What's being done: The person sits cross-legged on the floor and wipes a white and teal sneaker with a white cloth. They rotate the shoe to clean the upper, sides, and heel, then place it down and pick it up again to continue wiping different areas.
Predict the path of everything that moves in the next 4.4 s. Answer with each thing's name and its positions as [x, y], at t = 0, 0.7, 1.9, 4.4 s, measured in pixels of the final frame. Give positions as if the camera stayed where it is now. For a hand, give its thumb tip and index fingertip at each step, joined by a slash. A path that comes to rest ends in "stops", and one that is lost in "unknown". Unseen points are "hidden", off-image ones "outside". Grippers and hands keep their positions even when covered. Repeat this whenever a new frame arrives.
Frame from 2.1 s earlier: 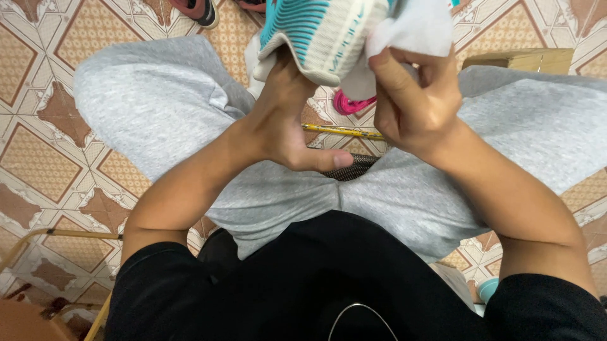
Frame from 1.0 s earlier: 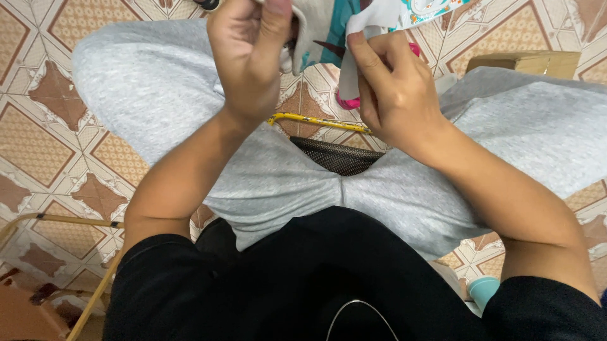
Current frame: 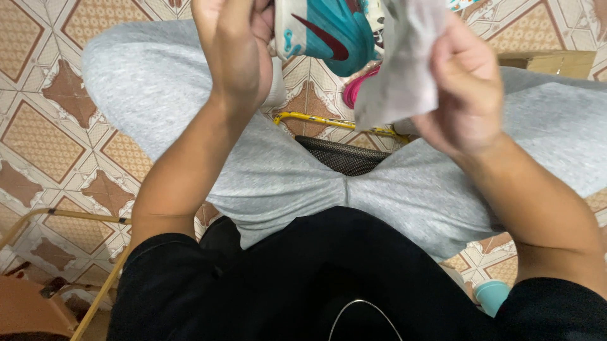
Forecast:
white and teal sneaker: [327, 33] [309, 20] [302, 6] hidden
white cleaning cloth: [406, 62] [363, 33] [405, 43] [412, 51]
left hand: outside/[253, 5] [287, 14]/[288, 52] [283, 11]/[287, 39] unknown
right hand: [434, 52]/[407, 20] [369, 47]/[365, 60] [444, 39]/[435, 14] [449, 66]/[430, 89]

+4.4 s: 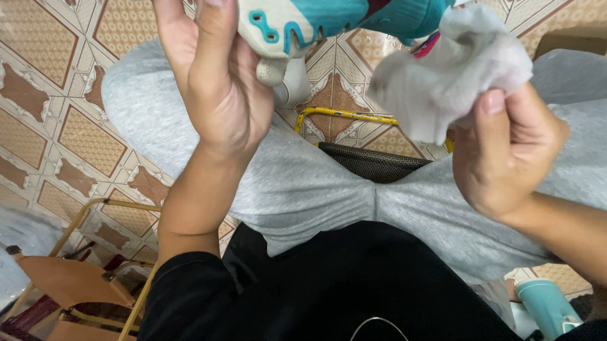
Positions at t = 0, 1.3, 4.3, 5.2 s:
white and teal sneaker: hidden [338, 35] [326, 209] [333, 198]
white cleaning cloth: [446, 74] [485, 65] [424, 132] [376, 149]
right hand: [491, 97]/[467, 116] [549, 62]/[523, 34] [455, 158]/[440, 140] [369, 176]/[365, 183]

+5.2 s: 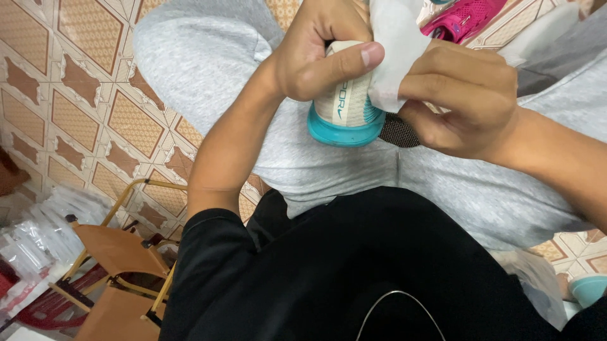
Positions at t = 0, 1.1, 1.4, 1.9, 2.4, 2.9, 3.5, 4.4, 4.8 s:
white and teal sneaker: [349, 95] [379, 67] [382, 66] [386, 59] [389, 58] [383, 60] [387, 54] [386, 63] [391, 60]
white cleaning cloth: [396, 47] [424, 18] [429, 37] [434, 31] [436, 24] [434, 24] [435, 16] [429, 37] [431, 29]
left hand: [385, 50]/[329, 67] [401, 39]/[338, 62] [413, 41]/[344, 59] [405, 31]/[344, 53] [386, 30]/[329, 47] [376, 30]/[323, 54] [384, 30]/[330, 57] [396, 32]/[341, 58] [382, 28]/[333, 59]
right hand: [390, 82]/[385, 89] [421, 72]/[411, 77] [431, 84]/[405, 98] [446, 79]/[418, 93] [434, 62]/[422, 74] [428, 61]/[416, 65] [422, 60]/[415, 61] [424, 94]/[411, 104] [428, 63]/[416, 74]

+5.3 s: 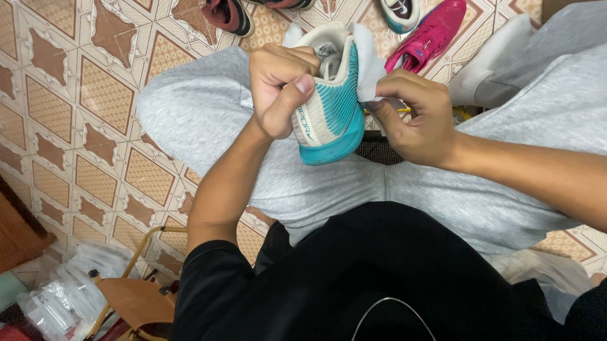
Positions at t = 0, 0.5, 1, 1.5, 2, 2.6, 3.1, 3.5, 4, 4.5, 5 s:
white and teal sneaker: [332, 99] [334, 98] [336, 96] [335, 97] [334, 105] [331, 109] [329, 109] [328, 109] [329, 111] [329, 106] [323, 100]
white cleaning cloth: [368, 64] [372, 64] [371, 63] [372, 70] [367, 79] [361, 81] [364, 84] [362, 90] [364, 92] [365, 84] [366, 69]
left hand: [314, 78]/[287, 104] [316, 75]/[287, 102] [319, 79]/[290, 105] [322, 80]/[294, 105] [324, 79]/[294, 103] [325, 82]/[295, 108] [324, 79]/[291, 104] [326, 79]/[293, 107] [328, 83]/[294, 108] [316, 82]/[288, 105] [295, 77]/[273, 105]
right hand: [366, 98]/[365, 98] [371, 99]/[367, 98] [368, 97]/[366, 96] [370, 106]/[364, 104] [365, 124]/[361, 127] [368, 127]/[355, 125] [372, 123]/[368, 131] [376, 126]/[365, 142] [377, 123]/[365, 142] [367, 109]/[365, 121] [366, 100]/[364, 99]

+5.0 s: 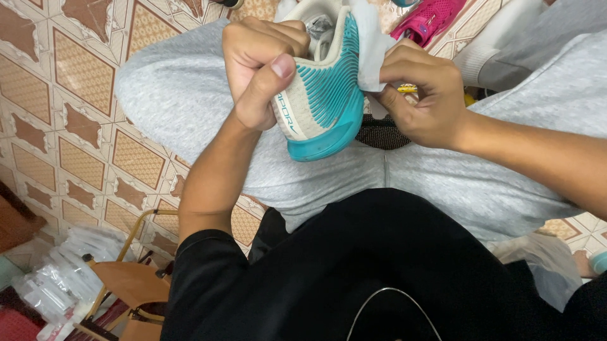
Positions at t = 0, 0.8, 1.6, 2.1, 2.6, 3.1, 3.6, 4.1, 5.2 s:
white and teal sneaker: [325, 85] [330, 77] [296, 107] [271, 112] [262, 101] [255, 87] [263, 88] [283, 80] [305, 69]
white cleaning cloth: [372, 47] [371, 42] [423, 66] [410, 72] [398, 78] [374, 80] [357, 81] [353, 70] hidden
left hand: [294, 59]/[268, 90] [303, 56]/[283, 88] [177, 78]/[186, 95] [124, 63]/[161, 89] [115, 35]/[145, 71] [133, 13]/[164, 59] [173, 16]/[188, 60] [232, 28]/[230, 67] [231, 38]/[218, 69]
right hand: [370, 83]/[368, 81] [378, 72]/[367, 79] [456, 10]/[469, 23] unknown

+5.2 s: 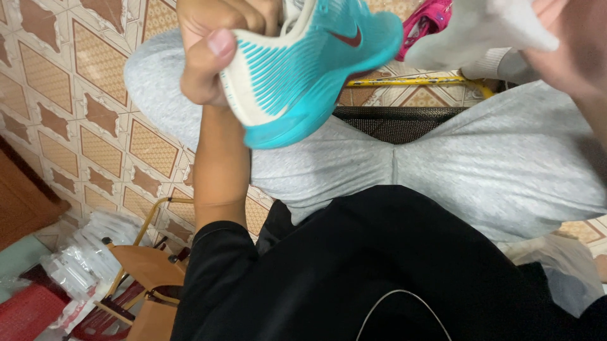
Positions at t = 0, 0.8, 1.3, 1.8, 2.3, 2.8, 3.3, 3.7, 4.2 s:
white and teal sneaker: [308, 66] [297, 108] [284, 123] [279, 92] [323, 65] [332, 64] [342, 80] [327, 52] [327, 63]
white cleaning cloth: hidden hidden [433, 37] [403, 44] [385, 21] [384, 15] [383, 28] [396, 12] [383, 9]
left hand: [233, 36]/[223, 65] [189, 79]/[203, 90] [148, 72]/[185, 86] [178, 57]/[193, 78] [274, 54]/[253, 80] [293, 56]/[269, 82] [328, 68]/[290, 85] [279, 42]/[257, 73] [284, 44]/[269, 75]

